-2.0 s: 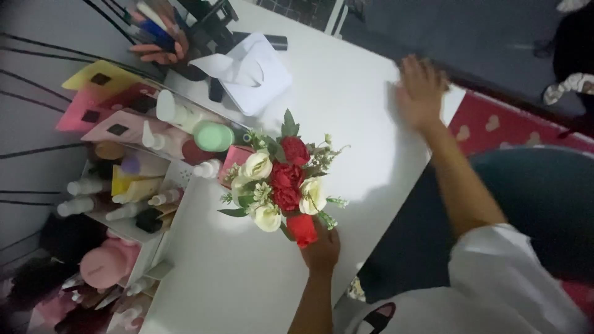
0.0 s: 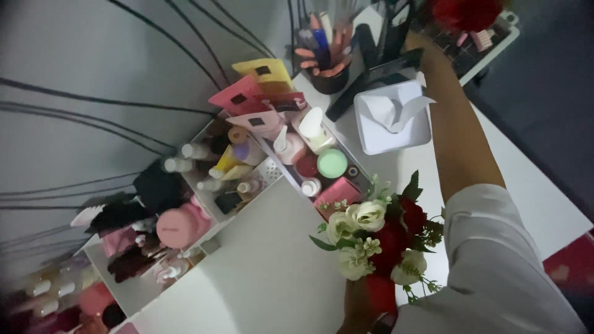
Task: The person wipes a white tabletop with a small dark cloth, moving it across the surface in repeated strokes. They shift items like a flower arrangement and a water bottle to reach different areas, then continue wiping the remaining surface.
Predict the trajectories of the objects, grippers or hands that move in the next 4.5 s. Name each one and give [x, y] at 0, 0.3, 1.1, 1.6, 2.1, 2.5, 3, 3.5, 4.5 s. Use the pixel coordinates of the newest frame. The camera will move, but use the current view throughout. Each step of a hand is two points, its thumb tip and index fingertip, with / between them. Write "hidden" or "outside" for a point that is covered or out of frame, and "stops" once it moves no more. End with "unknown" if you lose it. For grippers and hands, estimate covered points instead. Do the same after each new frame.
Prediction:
small dark checked cloth: hidden hidden outside [516, 257] [515, 252] [497, 291] outside [467, 294] [325, 319]
left hand: outside/[363, 310] outside/[360, 309] [394, 298]/[379, 277] [386, 295]/[380, 303] [387, 303]/[380, 283] outside outside outside outside
right hand: [401, 29]/[403, 25] [420, 49]/[419, 60] outside [478, 273]/[480, 245] [474, 254]/[492, 239] [463, 309]/[458, 287] outside [434, 300]/[443, 271] outside/[303, 323]

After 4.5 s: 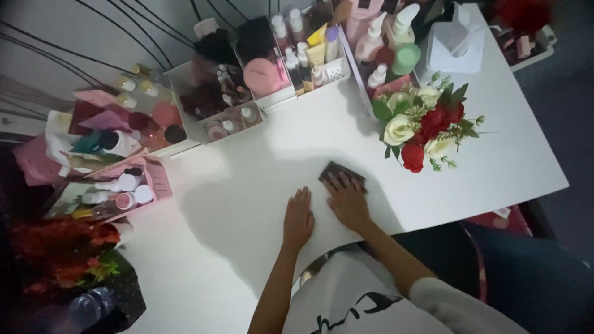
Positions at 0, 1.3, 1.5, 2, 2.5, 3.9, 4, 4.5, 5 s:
small dark checked cloth: [343, 179] [324, 102] [288, 119] [340, 100] [327, 103] [317, 119] [313, 123] [193, 161] [283, 130]
left hand: [310, 210]/[310, 191] [305, 208]/[306, 188] [304, 209]/[306, 189] [302, 212]/[302, 193] [302, 213]/[304, 194] [226, 242]/[210, 230] [228, 240]/[213, 230] [229, 234]/[215, 226] [226, 237]/[208, 229]
right hand: [327, 198]/[323, 180] [302, 116]/[313, 97] [267, 131]/[276, 112] [324, 105]/[327, 89] [318, 113]/[315, 99] [305, 131]/[304, 113] [301, 128]/[298, 114] [180, 177]/[182, 161] [269, 141]/[272, 127]

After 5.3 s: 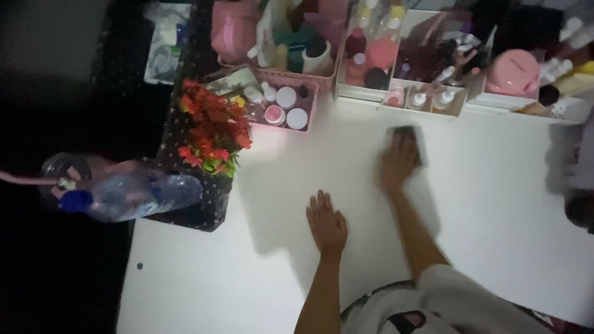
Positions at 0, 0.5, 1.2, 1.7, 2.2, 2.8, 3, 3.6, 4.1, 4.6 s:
small dark checked cloth: [406, 146] [454, 179] [314, 192] [491, 239] [315, 246] [410, 248] [344, 274] [439, 264] [460, 267] [468, 263]
left hand: [338, 212]/[326, 194] [341, 216]/[324, 196] [319, 251]/[318, 233] [323, 267]/[319, 248] [327, 294]/[323, 276] [328, 298]/[324, 281] [321, 297]/[322, 282] [324, 300]/[324, 282] [350, 290]/[343, 270] [410, 275]/[420, 254]
right hand: [390, 147]/[399, 135] [430, 182]/[444, 173] [296, 212]/[296, 194] [458, 232]/[479, 220] [302, 265]/[298, 245] [383, 252]/[398, 241] [325, 294]/[323, 275] [414, 271]/[428, 260] [443, 272]/[455, 266] [441, 271]/[450, 256]

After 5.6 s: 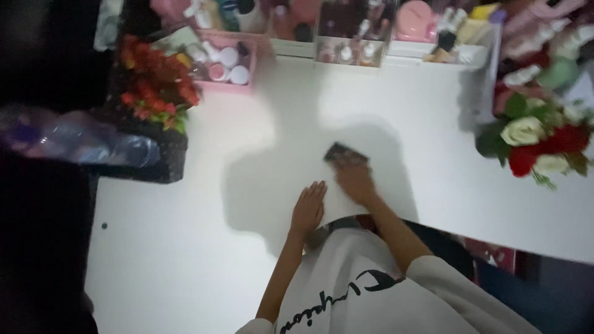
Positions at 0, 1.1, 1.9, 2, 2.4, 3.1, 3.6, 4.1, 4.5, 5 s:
small dark checked cloth: [345, 157] [274, 126] [230, 148] [217, 178] [230, 106] [201, 147] [201, 142] [219, 111] [201, 171] [214, 106]
left hand: [323, 202]/[328, 184] [234, 227]/[217, 218] [234, 225]/[216, 217] [235, 225]/[219, 216] [234, 226]/[216, 218] [232, 228]/[218, 219] [229, 226]/[212, 218] [231, 228]/[215, 218] [232, 227]/[214, 218] [230, 228]/[209, 220]
right hand: [336, 174]/[335, 160] [270, 142]/[274, 131] [231, 161]/[235, 158] [222, 201]/[210, 190] [224, 123]/[219, 108] [205, 158]/[207, 153] [203, 162]/[194, 150] [216, 124]/[222, 119] [208, 188]/[197, 183] [212, 118]/[198, 109]

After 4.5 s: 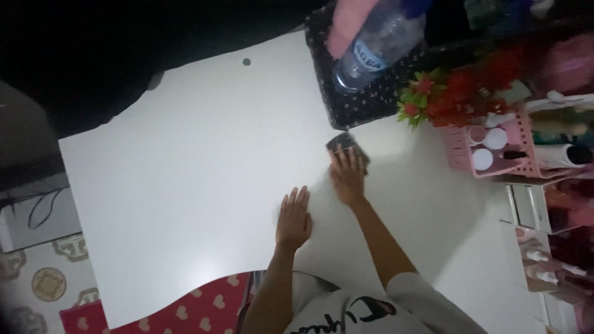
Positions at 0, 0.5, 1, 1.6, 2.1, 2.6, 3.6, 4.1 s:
small dark checked cloth: [347, 152] [428, 143] [363, 151] [430, 143] [437, 157] [434, 138] [436, 142] [438, 160]
right hand: [332, 167]/[330, 150] [410, 142]/[416, 125] [350, 171]/[347, 156] [408, 146]/[414, 131] [411, 162]/[419, 148] [415, 132]/[423, 123] [411, 138]/[422, 126] [420, 156]/[426, 143]

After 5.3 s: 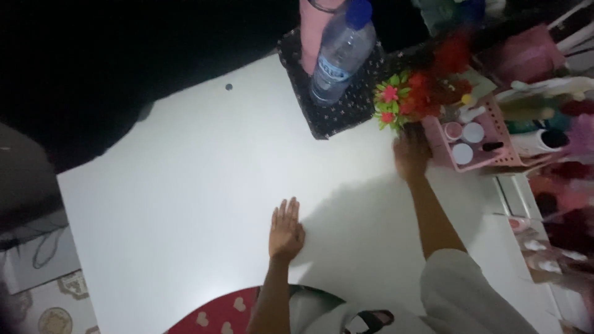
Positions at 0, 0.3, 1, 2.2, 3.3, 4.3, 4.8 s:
small dark checked cloth: [415, 138] [409, 138] [369, 176] [369, 176] [402, 156] [281, 182] [238, 134]
small pot of red-orange artificial flowers: [422, 88] [422, 88] [420, 92] [423, 96] [432, 97] stops
left hand: [299, 225]/[298, 202] [300, 227]/[299, 205] [304, 226]/[302, 203] [304, 227]/[303, 205] [301, 230]/[298, 207] [242, 235]/[245, 215] [187, 175]/[177, 156]
right hand: [400, 135]/[404, 129] [391, 143]/[394, 131] [405, 122]/[415, 112] [388, 144]/[399, 133] [379, 163]/[386, 154] [273, 200]/[279, 183] [230, 151]/[235, 134]

